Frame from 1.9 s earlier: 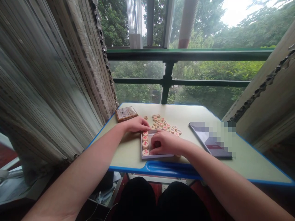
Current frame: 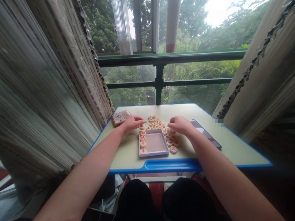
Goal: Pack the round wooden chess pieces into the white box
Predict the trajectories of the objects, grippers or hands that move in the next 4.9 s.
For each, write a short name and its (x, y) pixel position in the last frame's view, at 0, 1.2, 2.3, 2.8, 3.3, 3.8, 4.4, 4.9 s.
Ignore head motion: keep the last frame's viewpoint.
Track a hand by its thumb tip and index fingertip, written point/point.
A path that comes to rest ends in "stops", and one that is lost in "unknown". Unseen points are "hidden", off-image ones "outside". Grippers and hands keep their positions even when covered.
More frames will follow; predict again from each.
round wooden chess piece with red character: hidden (171, 133) (152, 142) (150, 140) (142, 150) (141, 149) (141, 150) (142, 152)
left hand: (147, 121)/(145, 123) (143, 122)/(145, 122) (140, 128)/(139, 129) (140, 132)/(139, 133) (138, 132)/(138, 133) (139, 132)/(137, 132) stops
right hand: (171, 126)/(170, 128) (171, 132)/(170, 131) (154, 142)/(154, 140) (151, 142)/(151, 140) (144, 151)/(143, 151) (143, 151)/(142, 153) (148, 150)/(143, 154) (150, 138)/(146, 140)

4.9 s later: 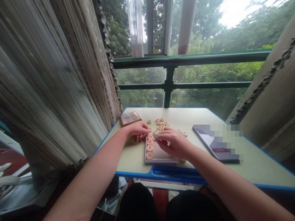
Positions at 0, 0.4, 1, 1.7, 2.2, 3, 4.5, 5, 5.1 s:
left hand: (148, 135)/(147, 135) (153, 135)/(150, 136) (151, 136)/(150, 136) (151, 124)/(156, 121) (151, 119)/(153, 121) (144, 127)/(151, 123) (154, 127)/(154, 124) (155, 123)/(158, 123) (153, 123)/(156, 121)
right hand: (158, 142)/(154, 144) (162, 137)/(159, 138) (161, 139)/(155, 139) (182, 134)/(183, 136) (184, 143)/(192, 145) (181, 136)/(181, 134) (173, 126)/(173, 126) (176, 123)/(173, 123) (171, 122)/(168, 121)

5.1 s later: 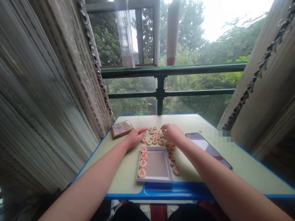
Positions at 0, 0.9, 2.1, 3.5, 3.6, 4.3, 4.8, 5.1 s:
round wooden chess piece with red character: hidden (155, 137) (150, 153) stops
left hand: (145, 132)/(149, 130) (143, 126)/(144, 128) (142, 133)/(140, 139) (141, 135)/(139, 139) (141, 135)/(139, 139) (142, 136)/(142, 138) (146, 141)/(145, 139) (144, 140)/(145, 139)
right hand: (164, 130)/(161, 129) (155, 138)/(154, 136) (153, 153)/(152, 152) (153, 153)/(152, 153) (153, 152)/(152, 151) (164, 140)/(160, 142) (162, 140)/(161, 140) (163, 139)/(161, 139)

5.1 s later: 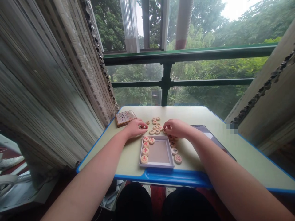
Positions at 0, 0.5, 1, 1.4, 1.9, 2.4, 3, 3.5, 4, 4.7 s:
round wooden chess piece with red character: hidden hidden hidden hidden hidden (163, 130) (163, 130) (162, 129) (160, 126) (153, 132)
right hand: (166, 129)/(164, 129) (163, 128)/(162, 127) (163, 127)/(160, 127) (166, 130)/(165, 130) (162, 128)/(163, 127) (163, 128)/(162, 127) (167, 123)/(163, 123) (159, 127)/(161, 126) (158, 127)/(158, 125) (155, 133)/(152, 132)

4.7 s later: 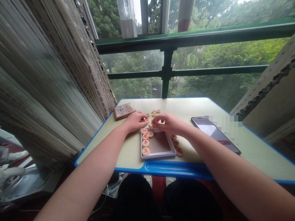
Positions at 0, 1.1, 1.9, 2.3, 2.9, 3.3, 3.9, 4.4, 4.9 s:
round wooden chess piece with red character: (154, 125) (150, 130) (153, 129) (152, 132) (159, 136) (156, 131) (152, 132) stops
right hand: (155, 126)/(152, 125) (150, 133)/(149, 132) (154, 133)/(154, 132) (154, 134)/(152, 135) (162, 140)/(162, 136) (159, 134)/(156, 131) (158, 133)/(152, 130) (154, 132)/(151, 126) (154, 133)/(153, 130)

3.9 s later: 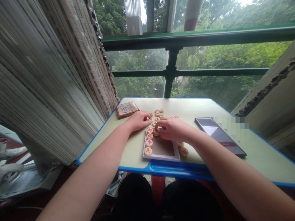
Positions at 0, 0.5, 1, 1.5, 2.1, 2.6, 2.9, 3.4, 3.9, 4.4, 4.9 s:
left hand: (152, 122)/(152, 119) (152, 122)/(152, 119) (152, 122)/(152, 119) (152, 122)/(152, 119) (152, 122)/(152, 120) (152, 122)/(152, 119) (152, 121)/(152, 119) (153, 121)/(153, 118) (154, 114)/(154, 110) (156, 114)/(156, 111) (157, 114)/(158, 114)
right hand: (163, 132)/(156, 130) (159, 132)/(155, 126) (159, 133)/(157, 130) (160, 130)/(157, 124) (159, 134)/(157, 131) (162, 132)/(159, 128) (164, 130)/(163, 131) (164, 124)/(164, 126) (182, 121)/(179, 118) (180, 113)/(176, 113) (178, 118)/(175, 115)

